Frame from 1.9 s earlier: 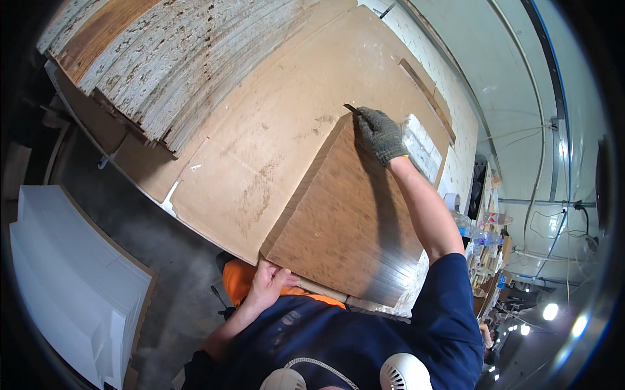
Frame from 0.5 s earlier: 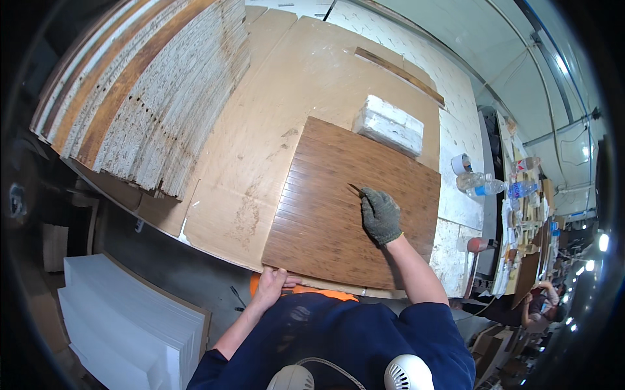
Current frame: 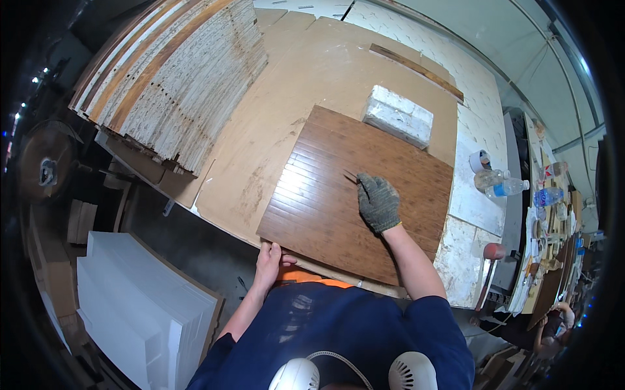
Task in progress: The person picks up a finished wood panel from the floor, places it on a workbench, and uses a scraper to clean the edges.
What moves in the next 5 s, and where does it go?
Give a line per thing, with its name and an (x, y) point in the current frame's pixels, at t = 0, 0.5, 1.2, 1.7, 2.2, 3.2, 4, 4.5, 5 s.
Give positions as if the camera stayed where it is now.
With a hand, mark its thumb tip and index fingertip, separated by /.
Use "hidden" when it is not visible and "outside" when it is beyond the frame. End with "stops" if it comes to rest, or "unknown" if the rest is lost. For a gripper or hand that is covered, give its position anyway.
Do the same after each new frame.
left hand: (276, 242)/(280, 248) (291, 260)/(289, 252) (295, 158)/(286, 142) (295, 157)/(295, 146) (295, 157)/(295, 146) (308, 135)/(302, 120) (306, 136)/(306, 122) (307, 136)/(306, 123) (306, 136)/(301, 136)
right hand: (361, 188)/(361, 179) (360, 191)/(362, 180) (436, 212)/(446, 208) stops

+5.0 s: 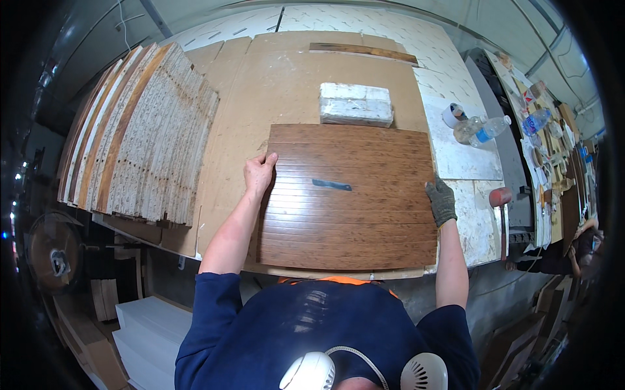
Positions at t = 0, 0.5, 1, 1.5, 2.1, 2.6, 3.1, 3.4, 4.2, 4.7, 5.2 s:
left hand: (275, 155)/(272, 156) (272, 155)/(270, 160) (249, 170)/(256, 167) (259, 232)/(252, 217) (272, 232)/(261, 211) (280, 272)/(260, 232) (280, 270)/(260, 232) (278, 270)/(258, 230) (269, 267)/(250, 240) stops
right hand: (426, 185)/(432, 175) (425, 186)/(429, 176) (425, 185)/(431, 177) (429, 183)/(435, 174) (429, 183)/(436, 174) (430, 182)/(436, 174) (430, 182)/(437, 174) (430, 182)/(437, 174) (437, 222)/(443, 208) (416, 272)/(433, 246) (415, 269)/(430, 244)

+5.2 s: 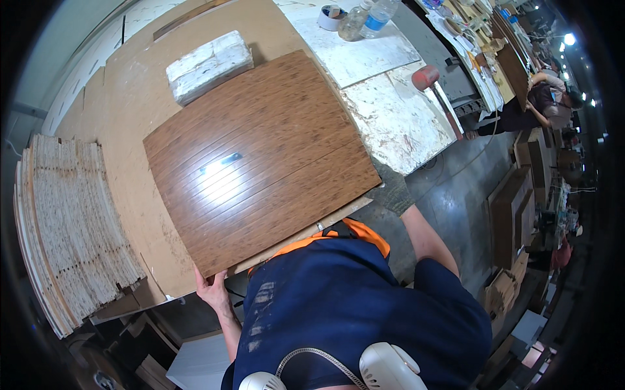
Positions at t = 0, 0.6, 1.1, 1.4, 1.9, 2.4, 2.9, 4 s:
left hand: (223, 270)/(197, 257) (228, 266)/(204, 255) (235, 262)/(207, 251) (234, 261)/(205, 250) (234, 261)/(204, 250) (228, 275)/(199, 252) (185, 182)/(178, 167) (197, 168)/(190, 165)
right hand: (366, 193)/(369, 160) (368, 189)/(368, 165) (370, 186)/(376, 158) (370, 185)/(375, 161) (369, 185)/(376, 163) (363, 188)/(369, 166) (350, 188)/(357, 154) (348, 187)/(356, 157)

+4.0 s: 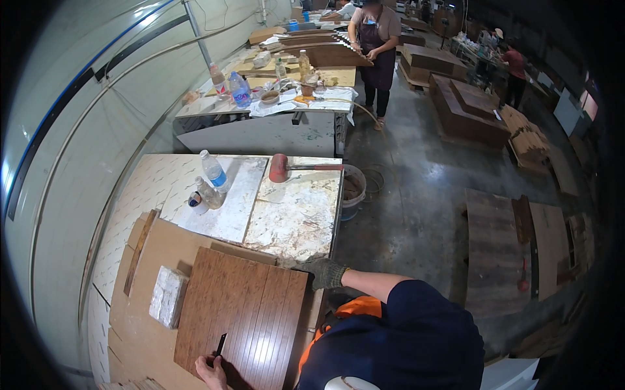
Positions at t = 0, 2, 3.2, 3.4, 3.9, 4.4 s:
brown wood panel: (242, 320) (227, 352) (237, 358) stops
thin metal scraper blade: (220, 347) (201, 366) (181, 361) (187, 360) (173, 356) (170, 358)
left hand: (218, 356)/(213, 358) outside (299, 376)/(297, 374) (299, 375)/(297, 373) (300, 376)/(299, 374) (300, 375)/(303, 373)
right hand: (314, 287)/(297, 266) (216, 354)/(215, 354) (184, 353)/(182, 348) (181, 351)/(176, 346) (177, 348)/(171, 345) (175, 344)/(171, 344)

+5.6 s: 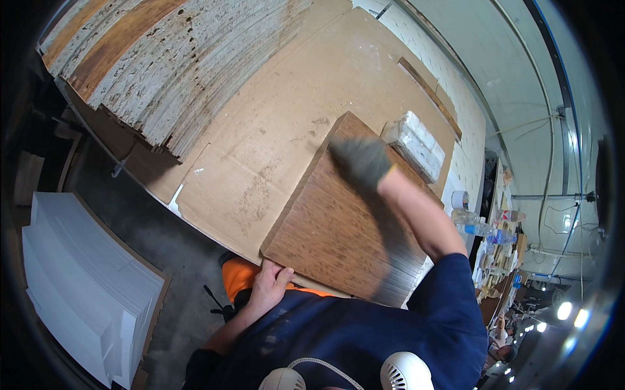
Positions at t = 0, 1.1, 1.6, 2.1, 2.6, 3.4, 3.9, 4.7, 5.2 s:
thin metal scraper blade: (333, 146) (333, 116) (347, 107) (337, 132) (270, 258) (318, 161) (289, 227) (351, 110) (310, 172)
right hand: (341, 161)/(337, 153) (337, 141)/(337, 126) (356, 120)/(354, 110) (333, 157)/(325, 147) (303, 243)/(295, 232) (317, 201)/(308, 187) (312, 226)/(297, 208) (366, 118)/(358, 107) (333, 171)/(321, 161)

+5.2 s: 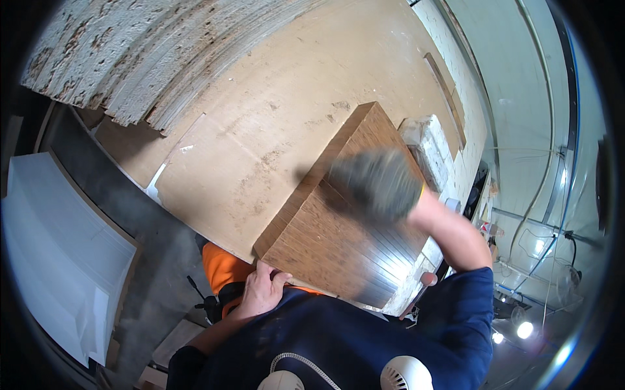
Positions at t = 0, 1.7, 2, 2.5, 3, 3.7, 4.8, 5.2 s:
thin metal scraper blade: (327, 168) (262, 266) (273, 244) (258, 273) (272, 249) (372, 100) (337, 155) (281, 247)
right hand: (354, 171)/(342, 157) (318, 224)/(313, 222) (290, 269)/(284, 257) (291, 270)/(282, 258) (293, 264)/(283, 249) (381, 116)/(379, 108) (335, 190)/(333, 176) (312, 243)/(297, 224)

